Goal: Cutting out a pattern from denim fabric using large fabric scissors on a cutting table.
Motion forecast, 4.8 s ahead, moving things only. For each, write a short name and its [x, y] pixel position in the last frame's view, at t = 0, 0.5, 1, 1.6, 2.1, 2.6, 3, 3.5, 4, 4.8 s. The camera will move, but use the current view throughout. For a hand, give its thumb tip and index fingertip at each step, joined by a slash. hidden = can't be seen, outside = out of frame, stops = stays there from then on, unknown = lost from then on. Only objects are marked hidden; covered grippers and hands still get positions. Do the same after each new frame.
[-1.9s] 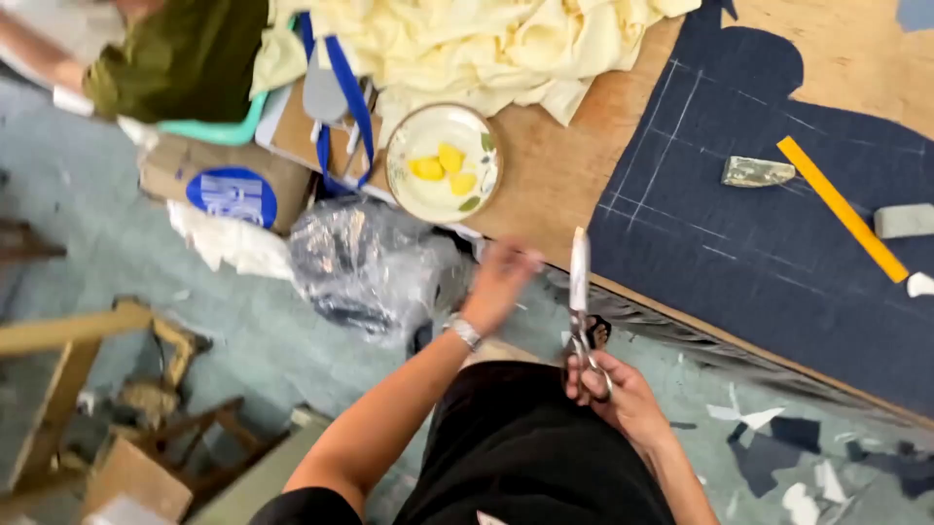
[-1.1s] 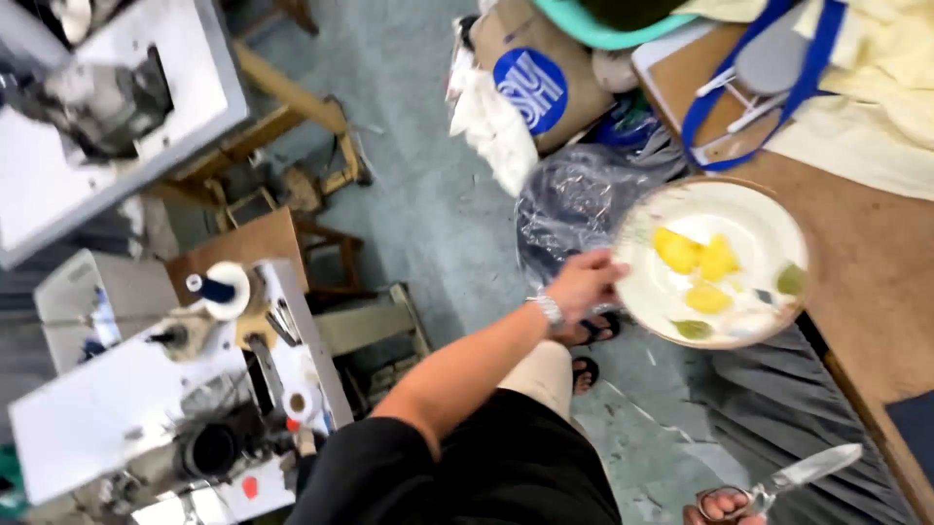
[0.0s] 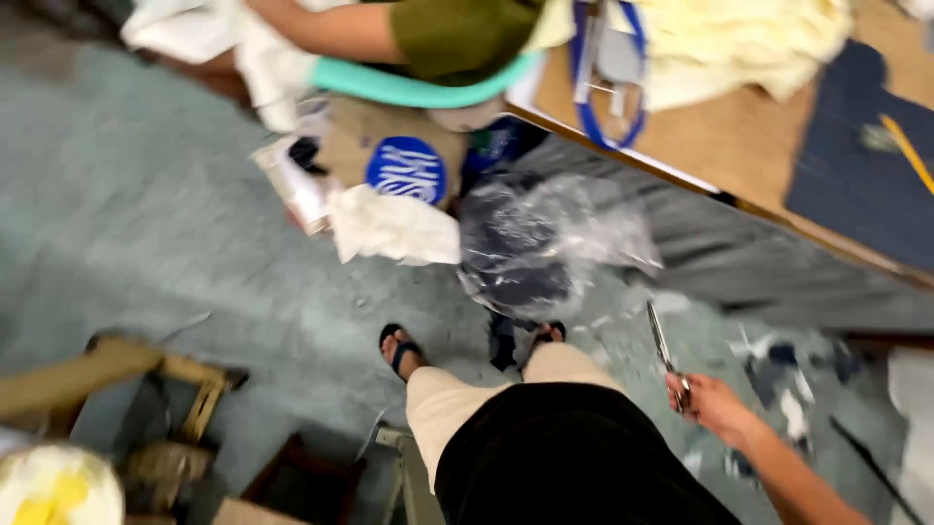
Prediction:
large metal fabric scissors: [668, 365] [685, 356] [769, 348] [785, 269] [764, 179] [734, 160] [761, 135] [755, 142] [739, 144] [727, 151]
right hand: [667, 376]/[666, 383] [692, 361]/[671, 365] [768, 363]/[746, 363] [799, 271]/[759, 286] [777, 178]/[735, 188] [738, 138]/[709, 148] [767, 108]/[738, 119] [760, 110]/[735, 123] [745, 114]/[722, 126] [730, 120]/[711, 132]

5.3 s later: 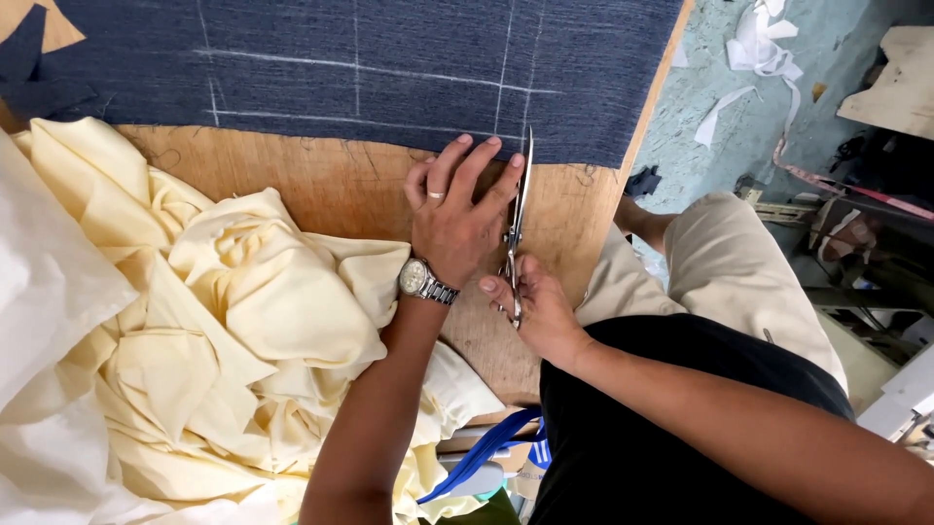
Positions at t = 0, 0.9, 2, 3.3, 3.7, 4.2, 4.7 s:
large metal fabric scissors: [514, 236] [514, 222] [517, 197] [531, 118] [538, 85] [552, 47] [569, 9]
left hand: [517, 186]/[525, 157] [505, 186]/[517, 157] [496, 197]/[509, 157] [512, 198]/[500, 171] [484, 189]/[496, 182] [482, 191]/[496, 188] [484, 192]/[500, 192]
right hand: [481, 278]/[500, 286] [488, 263]/[502, 275] [482, 235]/[498, 253] [493, 160]/[505, 195] [500, 131]/[513, 173] [507, 89]/[522, 141] [523, 48]/[537, 112]

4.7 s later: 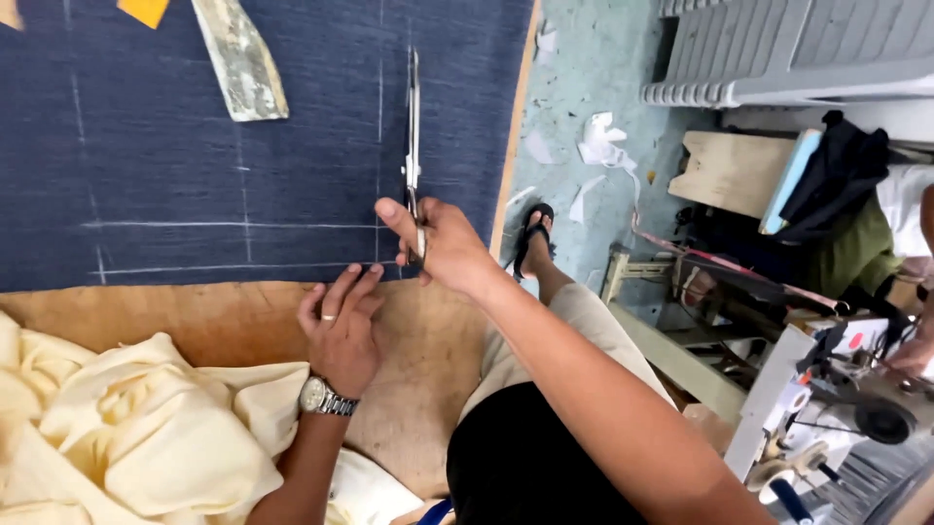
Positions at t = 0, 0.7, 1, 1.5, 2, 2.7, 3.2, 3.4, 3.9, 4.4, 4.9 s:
large metal fabric scissors: [412, 168] [408, 118] [402, 101] [411, 57] [403, 6] outside outside outside outside outside outside
left hand: [365, 301]/[381, 299] [365, 303]/[380, 299] [367, 301]/[379, 298] [369, 304]/[381, 298] [379, 310]/[381, 289] [391, 306]/[385, 283] [396, 307]/[386, 283] [397, 305]/[387, 281] [396, 309]/[388, 283] stops
right hand: [376, 199]/[400, 237] [376, 151]/[394, 194] [370, 121]/[389, 173] [372, 80]/[397, 138] [372, 26]/[383, 85] outside/[396, 25] outside outside outside outside outside

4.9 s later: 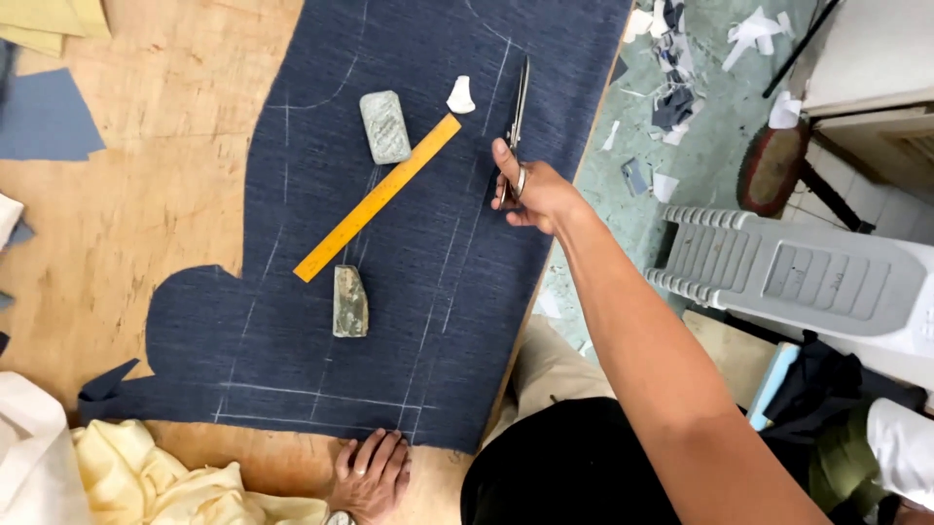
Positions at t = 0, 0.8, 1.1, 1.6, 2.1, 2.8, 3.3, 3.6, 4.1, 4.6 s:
large metal fabric scissors: [514, 137] [522, 110] [556, 99] [597, 66] [601, 38] [601, 19] [598, 17] [601, 22] [586, 66] [582, 79]
left hand: [409, 464]/[406, 443] [409, 464]/[404, 439] [451, 414]/[434, 388] [558, 87]/[530, 70] [546, 71]/[516, 53] [547, 71]/[520, 52] [545, 74]/[518, 58] [544, 72]/[515, 59] [543, 68]/[513, 54] [532, 59]/[510, 46]
right hand: [493, 137]/[497, 183] [501, 111]/[510, 161] [564, 108]/[564, 159] [631, 88]/[652, 85] [644, 52]/[653, 39] [644, 40]/[657, 12] [640, 39]/outside [644, 39]/[664, 15] [622, 91]/[636, 82] [612, 111]/[633, 98]

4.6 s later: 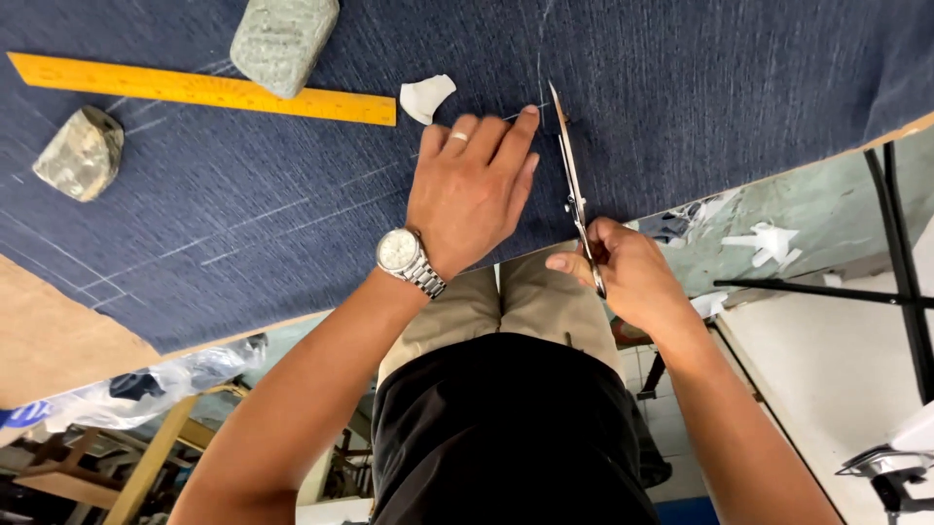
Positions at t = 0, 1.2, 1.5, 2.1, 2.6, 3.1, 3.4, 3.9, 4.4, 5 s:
large metal fabric scissors: [575, 200] [555, 189] [544, 187] [530, 165] [513, 159] [508, 145] [509, 142] [517, 205] [531, 172] [566, 140]
left hand: [534, 154]/[536, 111] [515, 98]/[523, 63] [515, 104]/[526, 64] [518, 106]/[529, 51] [501, 95]/[529, 51] [465, 95]/[523, 51] [458, 91]/[521, 51] [464, 96]/[518, 54] [473, 99]/[527, 51] [482, 96]/[528, 44]
right hand: [552, 262]/[584, 267] [521, 242]/[569, 258] [509, 236]/[542, 256] [483, 217]/[510, 236] [460, 193]/[483, 225] [451, 177]/[466, 214] [457, 173]/[467, 212] [498, 246]/[472, 252] [489, 199]/[486, 224] [525, 181]/[525, 214]

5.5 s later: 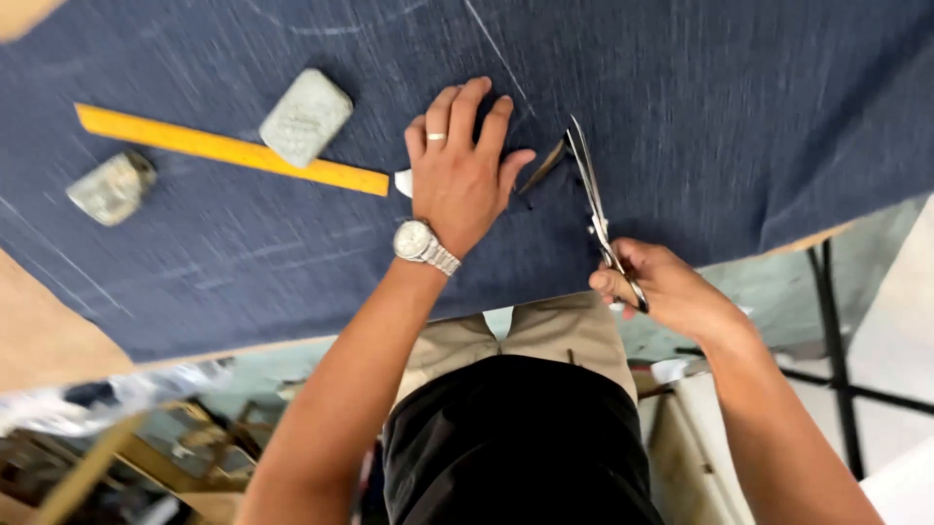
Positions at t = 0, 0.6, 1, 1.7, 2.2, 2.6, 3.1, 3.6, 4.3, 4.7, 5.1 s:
large metal fabric scissors: [600, 223] [614, 193] [610, 186] [597, 156] [577, 119] [563, 94] [531, 37] [823, 120] [928, 123] outside [891, 149]
dark blue denim fabric: [518, 146] [518, 146] [518, 146] [518, 146] [518, 146] [518, 146] [518, 146] [518, 146] [518, 146] [518, 146] [588, 162]
left hand: [536, 144]/[506, 102] [539, 154]/[512, 104] [540, 158]/[512, 112] [540, 162]/[515, 113] [543, 152]/[517, 111] [541, 157]/[516, 111] [541, 156]/[520, 107] [594, 292]/[586, 258] [353, 299]/[318, 311] [265, 295]/[249, 295] [556, 289]/[562, 278]
right hand: [590, 277]/[605, 285] [606, 253]/[632, 255] [597, 245]/[639, 249] [581, 215]/[619, 218] [559, 183]/[602, 187] [542, 163]/[588, 171] [510, 107]/[557, 124] [766, 176]/[817, 109] [880, 174]/[917, 135] outside [828, 196]/[899, 160]

